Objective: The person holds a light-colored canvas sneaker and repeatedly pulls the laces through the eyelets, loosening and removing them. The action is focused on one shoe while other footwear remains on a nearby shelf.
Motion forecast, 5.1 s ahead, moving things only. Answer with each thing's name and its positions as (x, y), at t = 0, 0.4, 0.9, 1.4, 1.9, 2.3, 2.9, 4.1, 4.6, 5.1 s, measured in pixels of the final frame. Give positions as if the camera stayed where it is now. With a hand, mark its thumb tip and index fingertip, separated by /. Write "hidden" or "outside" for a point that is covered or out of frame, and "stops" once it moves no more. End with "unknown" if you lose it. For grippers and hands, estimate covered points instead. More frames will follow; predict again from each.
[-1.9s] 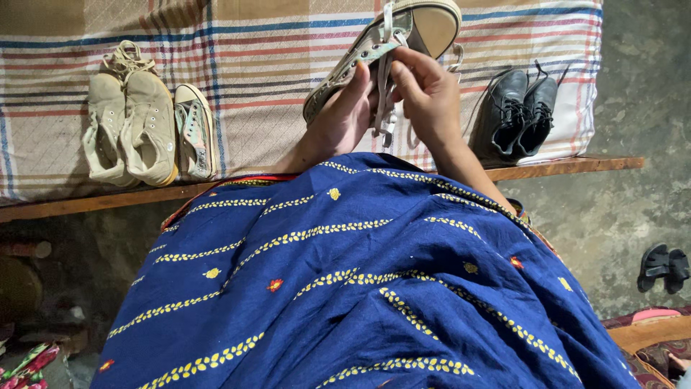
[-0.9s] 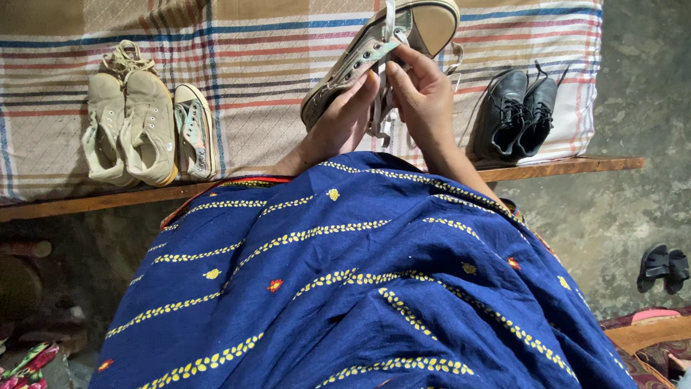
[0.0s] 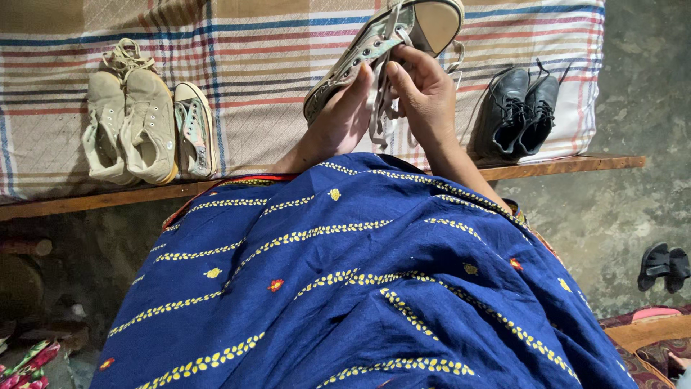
light canvas sneaker with white toe cap: (384, 50) (385, 51) (387, 49) (391, 54) (385, 38) (376, 33) (387, 45) stops
white shoelace: (382, 86) (381, 92) (380, 79) (388, 90) (381, 84) (373, 76) (386, 64) (395, 55) (405, 55) (424, 40)
left hand: (362, 70)/(399, 67) (365, 78)/(398, 57) (357, 68)/(401, 60) (365, 78)/(406, 67) (325, 50)/(375, 29) (307, 43)/(359, 17) (344, 59)/(391, 38) (339, 51)/(386, 43) (334, 48)/(384, 42) (333, 47)/(381, 42)
right hand: (389, 68)/(394, 56) (386, 71)/(394, 53) (382, 82)/(389, 72) (396, 72)/(395, 63) (398, 110)/(392, 106) (393, 91)/(399, 79) (407, 56)/(411, 44) (414, 63)/(420, 59) (432, 55)/(427, 51) (434, 54)/(431, 54)

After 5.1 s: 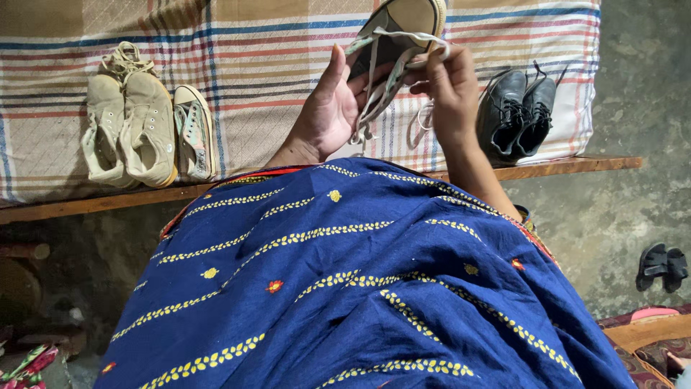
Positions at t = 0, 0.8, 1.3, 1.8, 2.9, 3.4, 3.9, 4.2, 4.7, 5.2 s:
white shoelace: (423, 43) (439, 35) (447, 43) (452, 60) (446, 42) (449, 55) (448, 51) (451, 64) (439, 46) (444, 57)
right hand: (433, 58)/(430, 58) (427, 67)/(430, 65) (422, 74)/(426, 59) (439, 66)/(436, 61) (458, 51)/(450, 51) (416, 70)/(418, 61) (431, 66)/(440, 46) (411, 76)/(418, 62) (443, 56)/(440, 44) (431, 67)/(429, 60)

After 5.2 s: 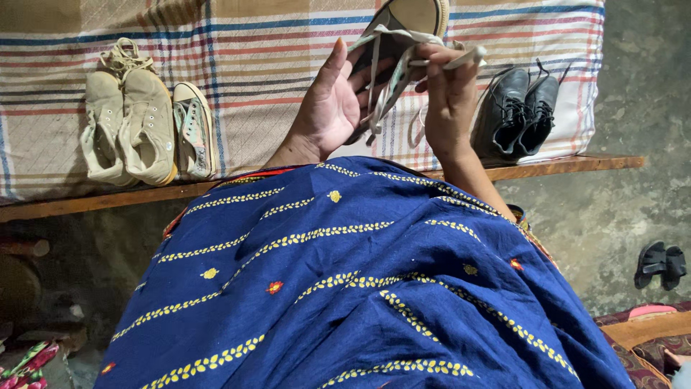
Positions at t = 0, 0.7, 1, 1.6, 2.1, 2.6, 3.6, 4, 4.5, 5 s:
white shoelace: (448, 56) (446, 79) (456, 86) (439, 83) (455, 72) (446, 84) (448, 87) (444, 70) (447, 87) (457, 80)
left hand: (335, 46)/(380, 41) (339, 48)/(380, 44) (337, 45)/(380, 41) (331, 45)/(375, 41) (338, 49)/(378, 48) (339, 48)/(378, 44) (341, 48)/(382, 41) (340, 45)/(382, 42) (338, 48)/(378, 43) (347, 54)/(381, 49)
right hand: (435, 66)/(433, 59) (412, 77)/(416, 63) (440, 70)/(439, 65) (404, 82)/(411, 66) (454, 57)/(452, 54) (410, 79)/(417, 70) (421, 73)/(423, 68) (456, 58)/(452, 56) (416, 74)/(418, 65) (430, 66)/(437, 55)

